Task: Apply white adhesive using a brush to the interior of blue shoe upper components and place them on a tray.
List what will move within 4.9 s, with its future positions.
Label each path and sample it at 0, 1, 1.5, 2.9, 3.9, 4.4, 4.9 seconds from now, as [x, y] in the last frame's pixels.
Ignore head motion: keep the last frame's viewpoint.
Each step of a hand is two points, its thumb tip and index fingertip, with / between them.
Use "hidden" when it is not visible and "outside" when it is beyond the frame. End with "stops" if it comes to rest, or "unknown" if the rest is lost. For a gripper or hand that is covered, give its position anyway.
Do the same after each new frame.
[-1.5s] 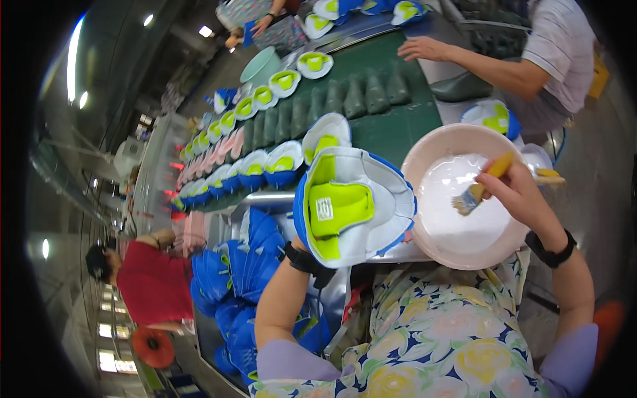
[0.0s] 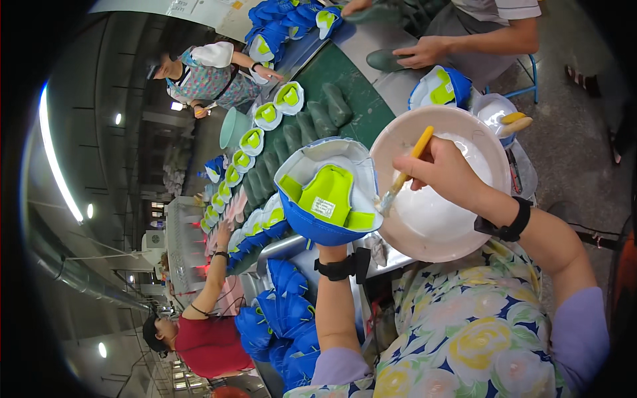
yellow-handled brush: [406, 171] [378, 217] [418, 166] [456, 172] [458, 193] [457, 190] [465, 198]
blue shoe upper with green tongue: [328, 192] [395, 248] [371, 223] [291, 200] stops
blue shoe upper with green tongue: [293, 191] [293, 191] [293, 191] [286, 195] [276, 208] [264, 210] [263, 213]
left hand: [315, 192]/[301, 170] [366, 203]/[388, 190] [332, 203]/[357, 186] [297, 217]/[282, 207] [305, 225]/[302, 222] [274, 225]/[261, 225] [310, 259]/[285, 247]
right hand: [398, 164]/[406, 163] [377, 229]/[372, 218] [415, 170]/[415, 156] [462, 174]/[458, 162] [462, 193]/[463, 180] [461, 190]/[461, 182] [470, 197]/[468, 186]

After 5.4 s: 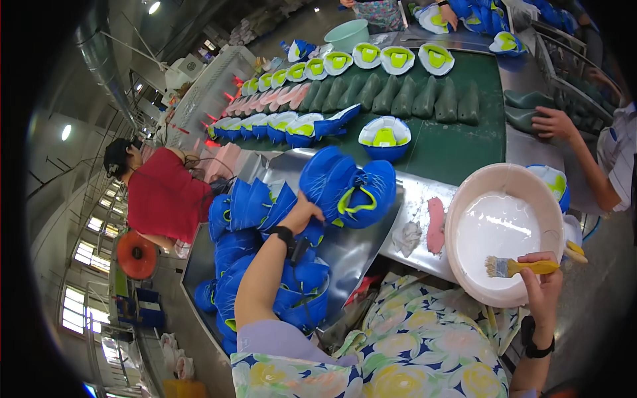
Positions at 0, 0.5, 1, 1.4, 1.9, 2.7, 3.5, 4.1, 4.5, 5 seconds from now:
yellow-handled brush: [521, 267] [525, 267] [476, 229] [540, 207] [540, 205] [552, 211] [535, 224] [546, 227] [534, 243] [531, 250]
blue shoe upper with green tongue: [384, 137] [384, 137] [384, 137] [384, 137] [384, 137] [384, 137] [384, 137] [384, 137] [384, 137] [349, 124]
blue shoe upper with green tongue: [366, 194] [374, 203] [387, 182] [469, 214] [517, 199] [512, 226] [502, 217] [421, 130] [386, 106] [396, 128]
blue shoe upper with green tongue: [326, 181] [377, 186] stops
left hand: [321, 211]/[312, 186] [378, 209]/[390, 196] [343, 158]/[354, 141] [426, 168]/[439, 167] [460, 175]/[469, 164] [456, 174]/[473, 177] [438, 172]/[455, 173] [392, 157]/[396, 132] [373, 120]/[378, 120] [357, 133]/[366, 130]
right hand: [524, 270]/[527, 261] [525, 269]/[529, 260] [472, 240]/[476, 232] [536, 214]/[540, 205] [543, 196]/[543, 202] [548, 218]/[552, 209] [531, 228]/[538, 219] [550, 225]/[553, 222] [542, 238]/[546, 236] [539, 246]/[543, 244]

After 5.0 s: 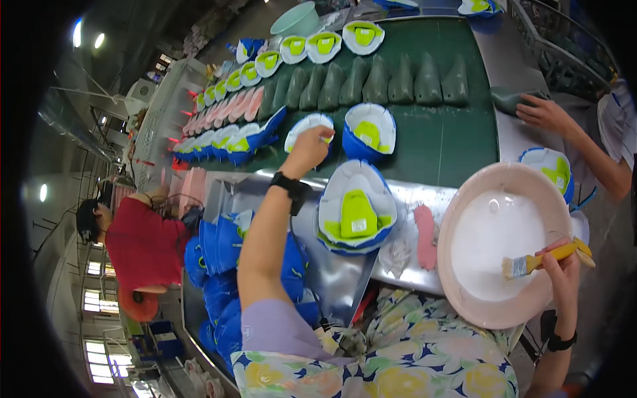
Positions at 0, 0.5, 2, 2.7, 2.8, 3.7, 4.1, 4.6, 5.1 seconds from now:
yellow-handled brush: [538, 260] [495, 258] [488, 244] [559, 217] [561, 213] [559, 230] [520, 270] [537, 228] [549, 257]
blue shoe upper with green tongue: [309, 136] [302, 150] stops
blue shoe upper with green tongue: [355, 213] [347, 205] [324, 230] [429, 236] [448, 227] [438, 189] [446, 270] [466, 256] [447, 244]
blue shoe upper with green tongue: [355, 204] [345, 193] [303, 265] [303, 265] [303, 265] hidden hidden hidden hidden
left hand: [321, 141]/[331, 135] [367, 237]/[361, 214] [306, 229]/[319, 210] [420, 211]/[434, 189] [445, 203]/[457, 180] [430, 161]/[440, 142] [449, 215]/[468, 217] [457, 213]/[477, 206] [432, 188]/[462, 197]
right hand: [546, 256]/[550, 251] [496, 261]/[504, 250] [480, 251]/[487, 241] [553, 231]/[559, 212] [554, 226]/[563, 209] [557, 235]/[559, 223] [511, 287]/[519, 273] [535, 236]/[541, 224] [546, 259]/[552, 250]

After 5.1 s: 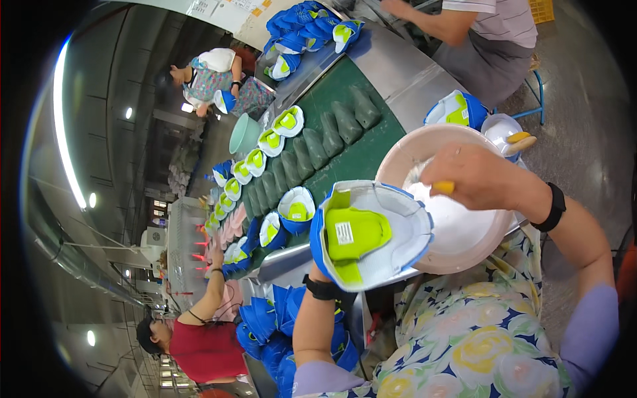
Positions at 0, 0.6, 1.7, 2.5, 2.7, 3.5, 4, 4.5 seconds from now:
yellow-handled brush: [434, 186] [401, 170] [425, 195] [441, 208] [453, 185] [363, 166] [397, 190] [384, 198]
blue shoe upper with green tongue: [371, 235] [379, 231] [290, 215] stops
blue shoe upper with green tongue: hidden hidden [323, 311] [293, 247] [311, 243] [334, 233] [334, 200] [358, 247]
left hand: [325, 209]/[354, 200] [334, 208]/[358, 194] [334, 312]/[333, 299] [275, 252]/[283, 238] [288, 245]/[295, 230] [309, 220]/[315, 202] [315, 214]/[293, 197] [334, 220]/[355, 204]
right hand: [435, 190]/[428, 181] [398, 185]/[400, 166] [425, 194]/[428, 189] [444, 211]/[443, 206] [458, 188]/[457, 181] [359, 177]/[370, 160] [387, 183]/[399, 186] [385, 214]/[380, 198]

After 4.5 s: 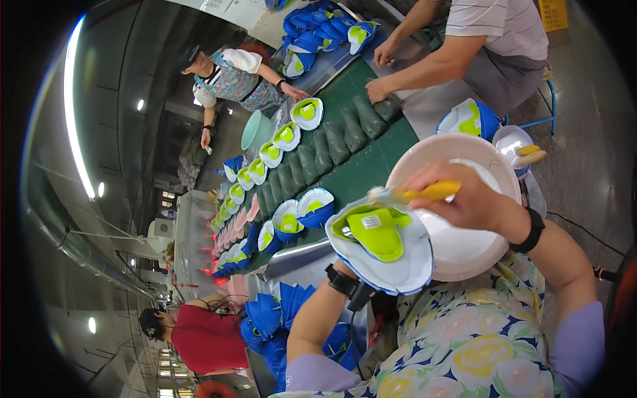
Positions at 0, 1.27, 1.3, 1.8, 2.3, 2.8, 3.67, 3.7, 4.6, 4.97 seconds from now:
yellow-handled brush: [416, 193] [429, 198] [421, 193] [449, 200] [478, 203] [486, 204] [490, 219] [489, 219] [482, 219] [442, 191]
blue shoe upper with green tongue: [380, 242] [395, 242] [398, 243] [333, 202] [332, 175] [321, 198] stops
blue shoe upper with green tongue: hidden hidden hidden hidden hidden hidden [270, 303] [271, 300] [352, 271] [354, 271]
blue shoe upper with green tongue: hidden hidden hidden hidden hidden hidden [261, 313] [261, 311] [300, 266] [300, 266]
left hand: [358, 214]/[379, 200] [343, 218]/[359, 200] [345, 218]/[361, 200] [305, 216]/[315, 200] [342, 193]/[336, 185] [309, 237]/[296, 228] [266, 295]/[265, 292] [262, 296]/[261, 292] [347, 299]/[352, 291] [351, 287]/[360, 271]
right hand: [416, 208]/[412, 193] [430, 212]/[432, 199] [422, 206]/[426, 192] [444, 200]/[454, 196] [480, 199]/[483, 191] [489, 198]/[491, 191] [492, 212]/[493, 205] [492, 211]/[493, 204] [484, 213]/[485, 206] [442, 196]/[452, 191]

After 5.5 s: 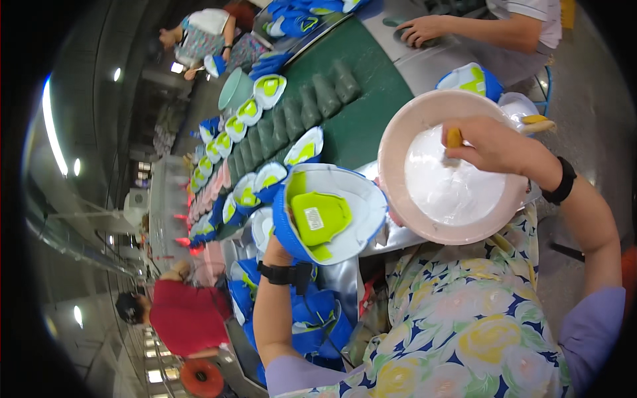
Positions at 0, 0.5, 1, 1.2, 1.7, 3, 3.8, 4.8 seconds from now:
yellow-handled brush: [453, 145] [450, 115] [444, 149] [453, 136] [410, 145] [436, 142] [477, 160] [420, 195]
blue shoe upper with green tongue: [329, 213] [367, 168] [370, 150] [348, 164] [393, 211] [351, 187] [308, 150] [308, 150]
blue shoe upper with green tongue: [263, 229] [263, 229] [263, 229] [263, 229] [263, 229] [263, 229] [263, 229] [329, 218]
left hand: [298, 206]/[310, 188] [343, 166]/[344, 153] [342, 159]/[331, 146] [330, 166]/[323, 146] [367, 176]/[389, 160] [326, 176]/[332, 161] [299, 203]/[286, 201] [324, 240]/[337, 216]
right hand: [451, 159]/[450, 145] [445, 115]/[457, 111] [438, 142]/[443, 148] [449, 136]/[449, 131] [404, 160]/[408, 141] [431, 147]/[443, 137] [477, 155]/[480, 148] [426, 206]/[426, 195]

